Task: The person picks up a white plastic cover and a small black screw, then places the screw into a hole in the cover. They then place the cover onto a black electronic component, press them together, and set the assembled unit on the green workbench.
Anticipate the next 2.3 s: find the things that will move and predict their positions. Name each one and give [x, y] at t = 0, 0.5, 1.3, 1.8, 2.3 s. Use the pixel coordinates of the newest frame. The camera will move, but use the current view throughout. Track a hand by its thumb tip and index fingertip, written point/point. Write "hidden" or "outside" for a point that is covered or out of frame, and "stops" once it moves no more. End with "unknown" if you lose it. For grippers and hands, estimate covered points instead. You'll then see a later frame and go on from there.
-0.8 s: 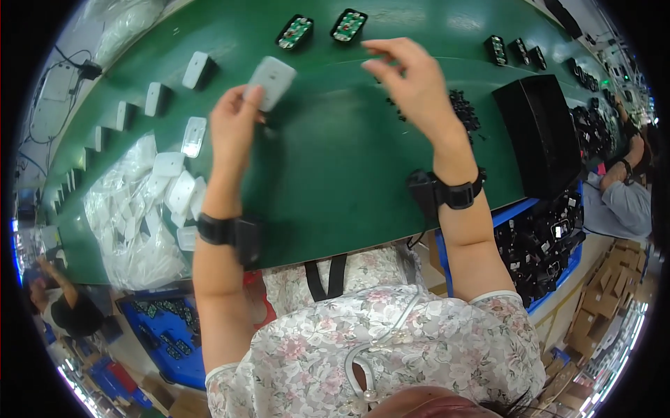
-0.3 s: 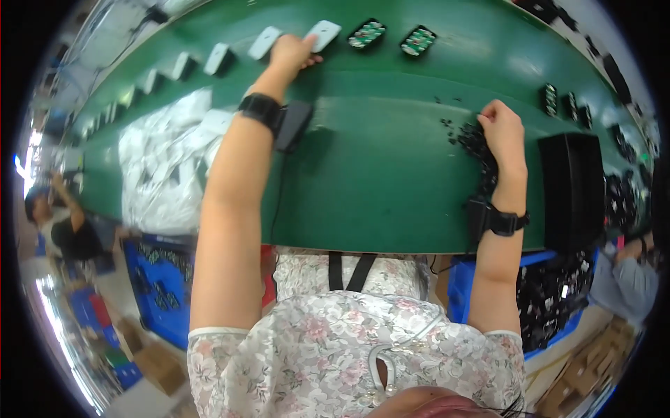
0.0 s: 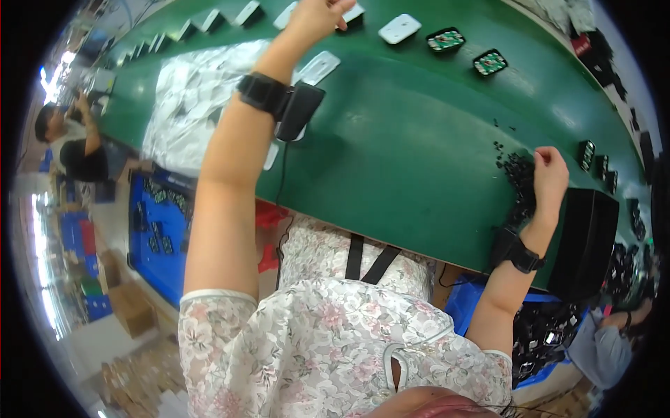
white plastic cover: hidden [299, 78] [450, 132] [451, 126] [458, 125]
small black screw: hidden [515, 125] [461, 116] [456, 123] [452, 126]
left hand: [351, 7]/[344, 21] [286, 76]/[303, 63] [447, 119]/[459, 109] [440, 126]/[448, 104] [444, 127]/[447, 122]
right hand: [538, 151]/[540, 149] [520, 127]/[521, 122] [471, 122]/[469, 116] [464, 133]/[469, 135] [461, 134]/[465, 136]

